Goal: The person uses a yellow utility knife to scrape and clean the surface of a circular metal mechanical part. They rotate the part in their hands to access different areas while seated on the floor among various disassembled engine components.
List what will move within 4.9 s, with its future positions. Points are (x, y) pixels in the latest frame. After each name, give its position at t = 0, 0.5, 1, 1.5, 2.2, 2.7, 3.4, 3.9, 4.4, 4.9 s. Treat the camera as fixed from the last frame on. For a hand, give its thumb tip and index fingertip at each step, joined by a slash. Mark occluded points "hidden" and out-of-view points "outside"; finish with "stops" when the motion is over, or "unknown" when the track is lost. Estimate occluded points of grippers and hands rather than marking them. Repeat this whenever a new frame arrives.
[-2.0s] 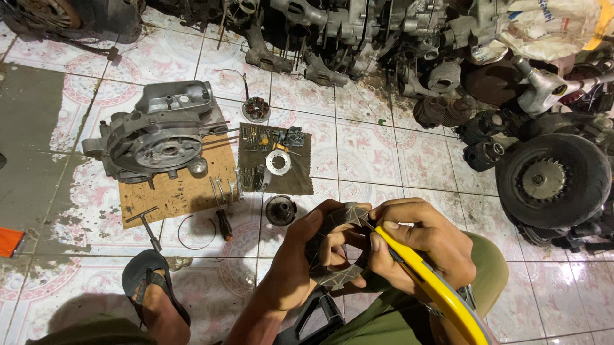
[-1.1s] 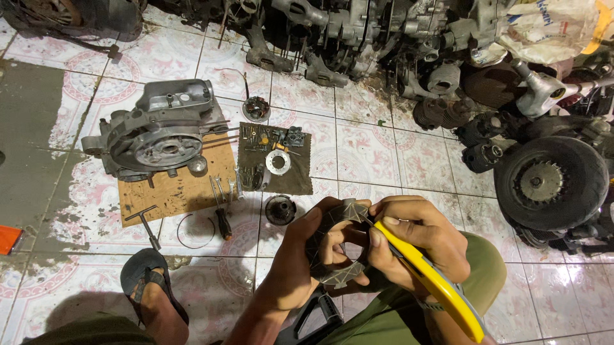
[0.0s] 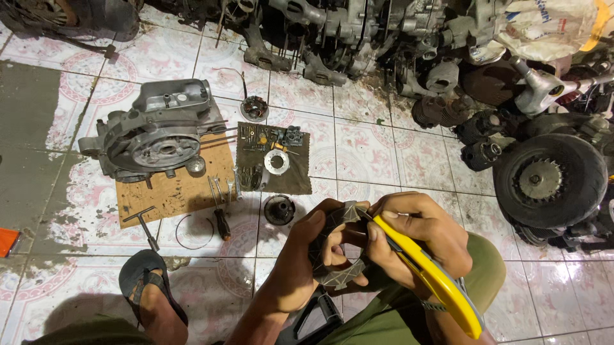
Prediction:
yellow utility knife: (429, 270) (429, 278) (431, 280) (430, 277) (433, 282) (433, 281) (433, 279) (427, 281) stops
left hand: (324, 216)/(356, 221) (323, 218)/(356, 222) (325, 217)/(360, 220) (326, 220)/(362, 222) (325, 219)/(361, 223) (324, 218)/(360, 223) (324, 217)/(370, 218) (323, 216)/(373, 221) (323, 215)/(368, 220) (323, 218)/(376, 219)
right hand: (372, 228)/(390, 227) (375, 231)/(390, 232) (373, 233)/(391, 236) (373, 233)/(390, 230) (377, 237)/(396, 239) (375, 234)/(393, 237) (373, 236)/(393, 235) (374, 239)/(387, 235) (373, 240)/(386, 236) (376, 242)/(390, 239)

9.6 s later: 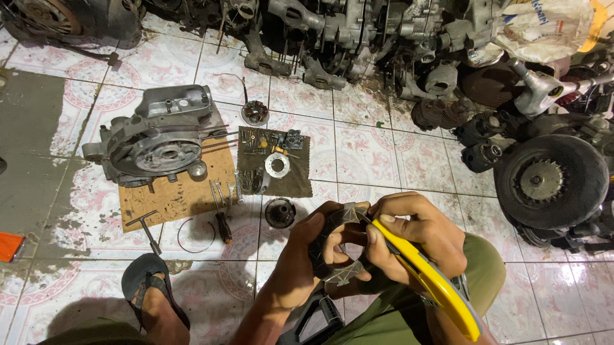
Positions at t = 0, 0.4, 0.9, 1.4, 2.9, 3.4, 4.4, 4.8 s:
yellow utility knife: (427, 274) (430, 276) (428, 273) (427, 274) (508, 233) (496, 229) (494, 230) (472, 240)
grooved ring-shaped clutch plate: (342, 244) (342, 243) (343, 243) (342, 244) (362, 250) (379, 221) (387, 208) (383, 214)
left hand: (323, 218)/(360, 224) (323, 219)/(358, 219) (324, 219)/(363, 216) (323, 217)/(367, 217) (324, 212)/(384, 217) (353, 198)/(390, 190) (352, 179)/(406, 175) (358, 187)/(408, 182)
right hand: (371, 228)/(390, 235) (371, 230)/(391, 236) (371, 231)/(387, 230) (370, 234)/(387, 234) (466, 193)/(484, 188) (442, 197)/(461, 190) (433, 204)/(447, 201) (410, 216)/(429, 205)

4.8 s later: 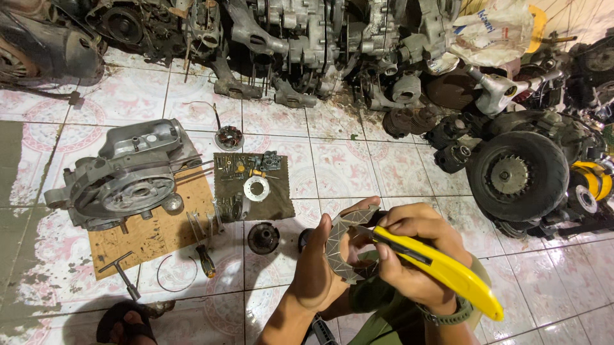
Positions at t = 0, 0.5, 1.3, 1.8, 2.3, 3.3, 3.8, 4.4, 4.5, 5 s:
yellow utility knife: (439, 266) (442, 277) (438, 278) (438, 280) stops
left hand: (328, 220)/(377, 208) (333, 227)/(381, 213) (334, 228)/(380, 213) stops
right hand: (380, 247)/(396, 235) (380, 248)/(393, 241) (375, 251)/(388, 241) (377, 253)/(388, 242) (378, 251)/(389, 242) (375, 251)/(386, 243) stops

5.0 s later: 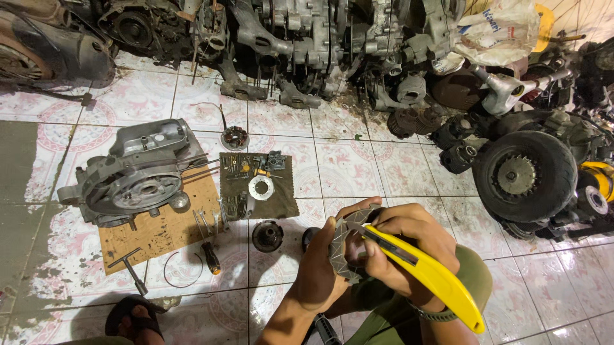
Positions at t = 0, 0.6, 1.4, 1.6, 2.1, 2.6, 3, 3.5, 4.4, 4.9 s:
yellow utility knife: (429, 271) (437, 273) (431, 273) (464, 264) (425, 273) (400, 291) (399, 290) (399, 289) (399, 292) (396, 296)
left hand: (332, 224)/(375, 205) (331, 221)/(377, 206) (333, 225)/(379, 205) (328, 220)/(376, 201) (323, 231)/(363, 191) (317, 222)/(363, 205) (324, 227)/(362, 207) stops
right hand: (369, 246)/(380, 233) (378, 244)/(389, 235) (372, 245)/(384, 237) (403, 244)/(414, 231) (370, 250)/(382, 235) (355, 261)/(369, 248) (352, 262)/(366, 249) (350, 261)/(363, 249) stops

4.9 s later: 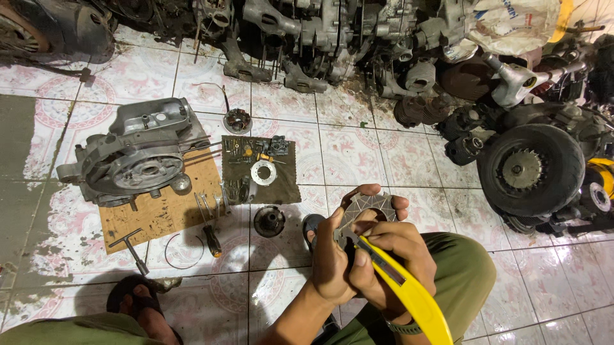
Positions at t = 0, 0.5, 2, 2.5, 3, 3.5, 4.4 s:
yellow utility knife: (410, 287) (409, 287) (417, 287) (419, 286) (441, 282) (426, 282) (425, 287)
right hand: (361, 254)/(375, 241) (362, 253)/(376, 240) (366, 255)/(379, 244) (365, 254)/(377, 243) (376, 260)/(387, 247) (387, 261)/(397, 248) (377, 259)/(388, 247)

